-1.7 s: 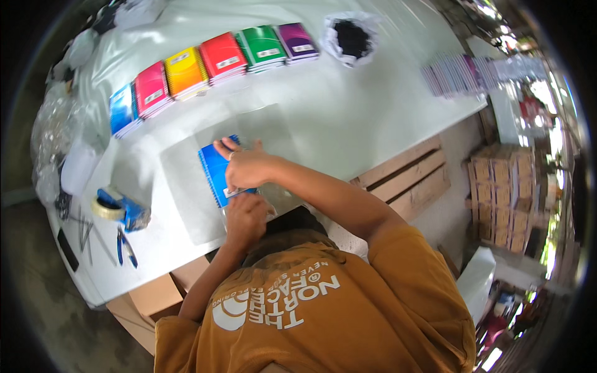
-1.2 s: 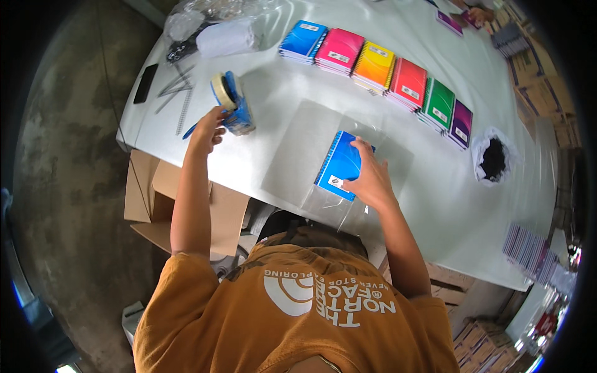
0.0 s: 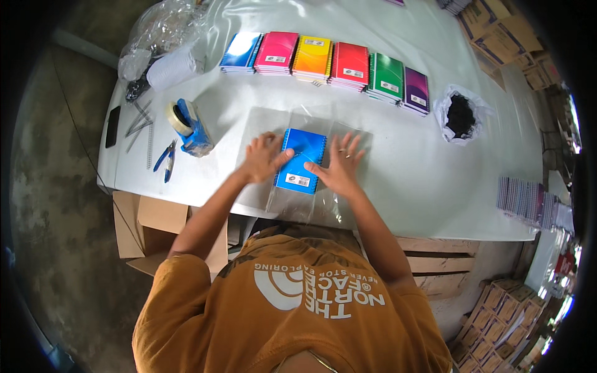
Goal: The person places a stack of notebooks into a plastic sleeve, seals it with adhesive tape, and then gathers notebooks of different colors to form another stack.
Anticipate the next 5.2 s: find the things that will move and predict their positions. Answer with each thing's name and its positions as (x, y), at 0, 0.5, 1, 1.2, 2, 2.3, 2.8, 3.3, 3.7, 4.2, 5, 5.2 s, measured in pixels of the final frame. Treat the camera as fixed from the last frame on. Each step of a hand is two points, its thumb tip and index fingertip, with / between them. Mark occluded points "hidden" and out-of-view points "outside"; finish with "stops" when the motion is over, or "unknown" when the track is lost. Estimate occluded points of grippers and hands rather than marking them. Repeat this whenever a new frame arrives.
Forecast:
stack of spiral notebooks: (301, 161) (302, 143) (303, 145) (303, 140) (299, 141) (300, 140) (297, 141) (289, 141) stops
clear plastic sleeve: (299, 173) (303, 141) (302, 149) (303, 146) (296, 148) (296, 147) (296, 149) (289, 139) stops
left hand: (292, 157)/(277, 136) (305, 160)/(299, 140) (306, 127)/(297, 98) (301, 152)/(308, 140) (201, 163)/(202, 159) (232, 124)/(254, 139) (295, 160)/(285, 177) (279, 147)/(273, 119) (277, 155)/(249, 126) (309, 168)/(272, 128) (177, 139)/(176, 141) (186, 135)/(193, 141)
right hand: (305, 166)/(342, 134) (314, 133)/(326, 112) (312, 158)/(304, 143) (311, 150)/(322, 130) (310, 152)/(319, 128) (311, 152)/(316, 128) (306, 157)/(298, 130) (300, 155)/(303, 113) (290, 146)/(304, 108) (291, 167)/(288, 139) (294, 150)/(293, 130) (296, 148)/(295, 130)

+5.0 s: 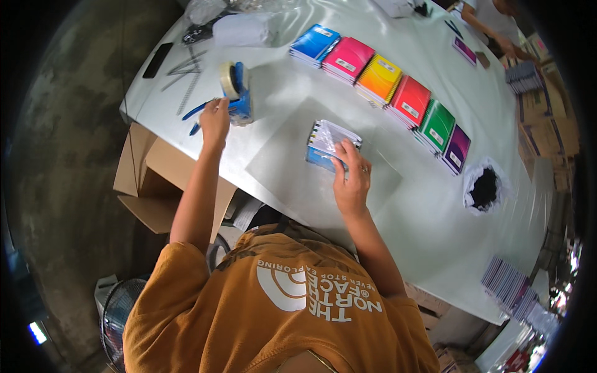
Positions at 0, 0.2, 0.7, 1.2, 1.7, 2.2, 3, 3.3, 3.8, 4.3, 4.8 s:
stack of spiral notebooks: (333, 146) (331, 146) (334, 147) (334, 147) (331, 145) (330, 147) (330, 142) (383, 181) (532, 301) (527, 305) (530, 293)
clear plastic sleeve: (333, 145) (334, 144) (336, 145) (332, 148) (333, 147) (332, 147) (327, 141) (376, 176) (529, 296) (524, 306) hidden
left hand: (226, 97)/(224, 98) (235, 97)/(239, 105) (252, 105)/(264, 115) (324, 160)/(313, 177) (236, 101)/(237, 109) (211, 110)/(215, 112) (305, 157)/(297, 135) (348, 187)/(370, 159) (457, 236)/(483, 234) (416, 195)/(435, 182) (440, 162)/(452, 153)
right hand: (336, 158)/(345, 140) (338, 157)/(346, 141) (338, 160)/(344, 144) (333, 165)/(334, 147) (343, 166)/(336, 145) (342, 163)/(353, 134) (329, 158)/(342, 132) (400, 202)/(421, 192) (522, 314)/(522, 307) (517, 287)/(530, 288) (476, 181)/(483, 174)

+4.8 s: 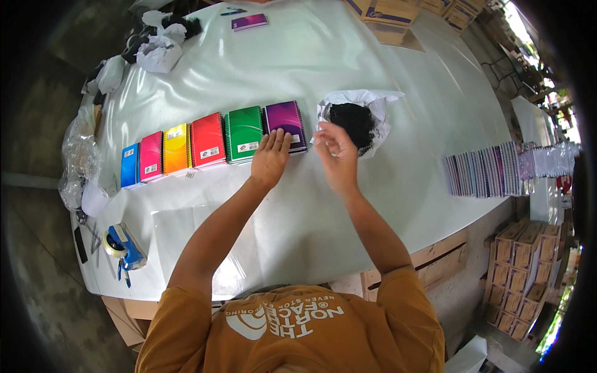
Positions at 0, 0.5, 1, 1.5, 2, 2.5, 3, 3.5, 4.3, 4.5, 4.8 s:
stack of assorted spiral notebooks: hidden (317, 160) (285, 179) (292, 181) (277, 182) (271, 170) (257, 201) (255, 182) (252, 185) (250, 191) (247, 193)
green spiral notebook: (244, 131) (244, 131) (278, 165) (289, 178) (255, 187) hidden hidden hidden hidden hidden hidden
green spiral notebook: hidden hidden (242, 132) (238, 122) (279, 182) (269, 196) (232, 221) hidden hidden hidden hidden
red spiral notebook: (208, 139) (208, 139) (208, 139) (208, 139) (208, 138) (273, 162) (250, 167) hidden hidden hidden hidden
red spiral notebook: hidden hidden hidden hidden hidden (211, 138) (262, 207) (268, 181) (258, 150) (253, 153) (253, 159)
yellow spiral notebook: (175, 148) (175, 148) (175, 148) (175, 148) (175, 148) (175, 148) (175, 148) (237, 170) (232, 168) (230, 179) (227, 180)
pink spiral notebook: (151, 156) (151, 156) (151, 156) (151, 156) (151, 156) (151, 156) (151, 156) (151, 156) (263, 185) (261, 191) (256, 194)
pink spiral notebook: hidden hidden hidden hidden hidden hidden hidden hidden (147, 156) (149, 157) (189, 181)
left hand: (287, 153)/(288, 134) (290, 167)/(295, 145) (257, 175)/(255, 172) (234, 145)/(238, 138) (210, 155)/(206, 144) (214, 161)/(209, 143) (206, 168)/(206, 144) (241, 206)/(242, 196) (222, 203)/(224, 185) (155, 173)/(150, 159) (198, 204)/(200, 192)
right hand: (316, 143)/(321, 127) (323, 155)/(308, 156) (299, 166)/(287, 159) (309, 168)/(295, 167) (289, 174)/(275, 172) (275, 170)/(271, 158) (263, 191)/(252, 192) (271, 167)/(253, 167) (257, 179)/(250, 173) (255, 187)/(251, 177) (256, 185)/(251, 178)

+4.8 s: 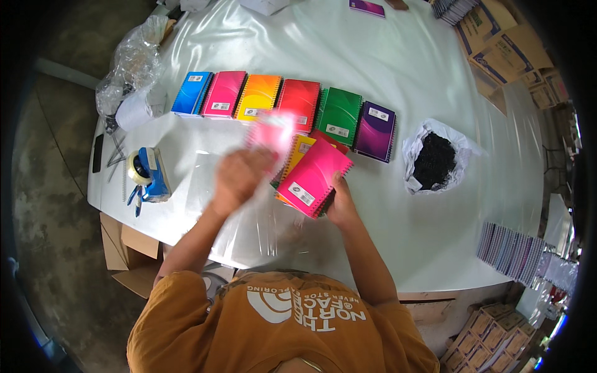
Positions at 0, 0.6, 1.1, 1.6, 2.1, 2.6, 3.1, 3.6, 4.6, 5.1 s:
stack of assorted spiral notebooks: (314, 175) (279, 203) (285, 207) (286, 197) (285, 183) (269, 220) (231, 246) (226, 238) (237, 210) (238, 212)
pink spiral notebook: (271, 142) hidden hidden (281, 211) (280, 184) (279, 208) hidden hidden hidden hidden
blue spiral notebook: (191, 93) (191, 93) (191, 93) (191, 93) (197, 86) (258, 225) (231, 245) (234, 231) (238, 209) (238, 212)
left hand: (261, 167)/(270, 156) (279, 219)/(269, 179) (286, 226)/(277, 178) (283, 220)/(283, 186) (209, 98)/(201, 95) (232, 218)/(248, 227) (202, 247)/(215, 221) (225, 243)/(227, 206) (234, 215)/(233, 209) (213, 197)/(203, 183)
right hand: (329, 173)/(321, 160) (275, 227)/(301, 182) (279, 233)/(300, 189) (281, 215)/(296, 185) (301, 174)/(290, 167) (306, 192)/(272, 192) (242, 247)/(244, 216) (223, 264)/(255, 214) (242, 209)/(260, 219) (287, 231)/(298, 229)

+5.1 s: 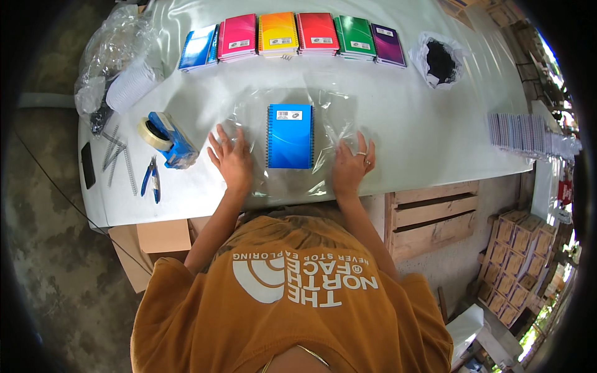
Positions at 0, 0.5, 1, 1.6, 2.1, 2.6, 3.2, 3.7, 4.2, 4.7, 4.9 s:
stack of assorted spiral notebooks: (290, 136) (290, 136) (290, 136) (285, 140) (285, 140) (288, 137) (284, 140) (294, 126) (291, 123) (284, 126) (286, 128)
clear plastic sleeve: (291, 142) (291, 142) (296, 144) (290, 154) (288, 158) (299, 144) (286, 146) (302, 119) (305, 117) (292, 121) (293, 123)
left hand: (248, 140)/(233, 130) (237, 129)/(234, 131) (271, 148)/(266, 152) (277, 144)/(276, 109) (274, 191)/(268, 172) (174, 166)/(182, 159) (269, 165)/(243, 157) (290, 136)/(262, 104) (296, 146)/(258, 104) (302, 151)/(283, 126) (302, 158)/(264, 116)
right hand: (339, 148)/(349, 142) (349, 139)/(355, 136) (323, 137)/(324, 140) (289, 142)/(295, 142) (293, 147)/(303, 148) (299, 148)/(291, 126) (296, 156)/(286, 110) (303, 132)/(311, 98) (306, 146)/(315, 84) (298, 117)/(309, 92) (288, 151)/(286, 126)

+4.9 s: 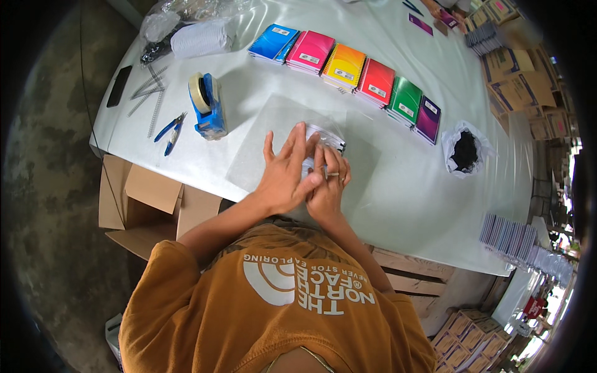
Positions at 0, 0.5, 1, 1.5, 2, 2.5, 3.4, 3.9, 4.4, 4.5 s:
stack of assorted spiral notebooks: (319, 149) (315, 146) (315, 147) (315, 147) (314, 147) (314, 149) (309, 150) (313, 149) (294, 142) (291, 138)
clear plastic sleeve: (319, 149) (316, 146) (311, 152) (311, 151) (310, 151) (309, 152) (307, 154) (310, 153) (292, 142) (288, 137)
left hand: (323, 180)/(306, 129) (313, 172)/(319, 165) (183, 82)/(198, 102) (197, 108)/(203, 110) (210, 145)/(213, 152) (309, 159)/(299, 182) (204, 113)/(210, 124) (230, 119)/(237, 125) (277, 162)/(269, 165) (295, 184)/(290, 188)
right hand: (310, 169)/(319, 147) (321, 164)/(343, 143) (320, 162)/(335, 140) (318, 162)/(331, 142) (319, 162)/(333, 139) (317, 165)/(330, 143) (313, 162)/(312, 138) (314, 161)/(319, 128) (287, 159)/(302, 121) (285, 139)/(300, 104)

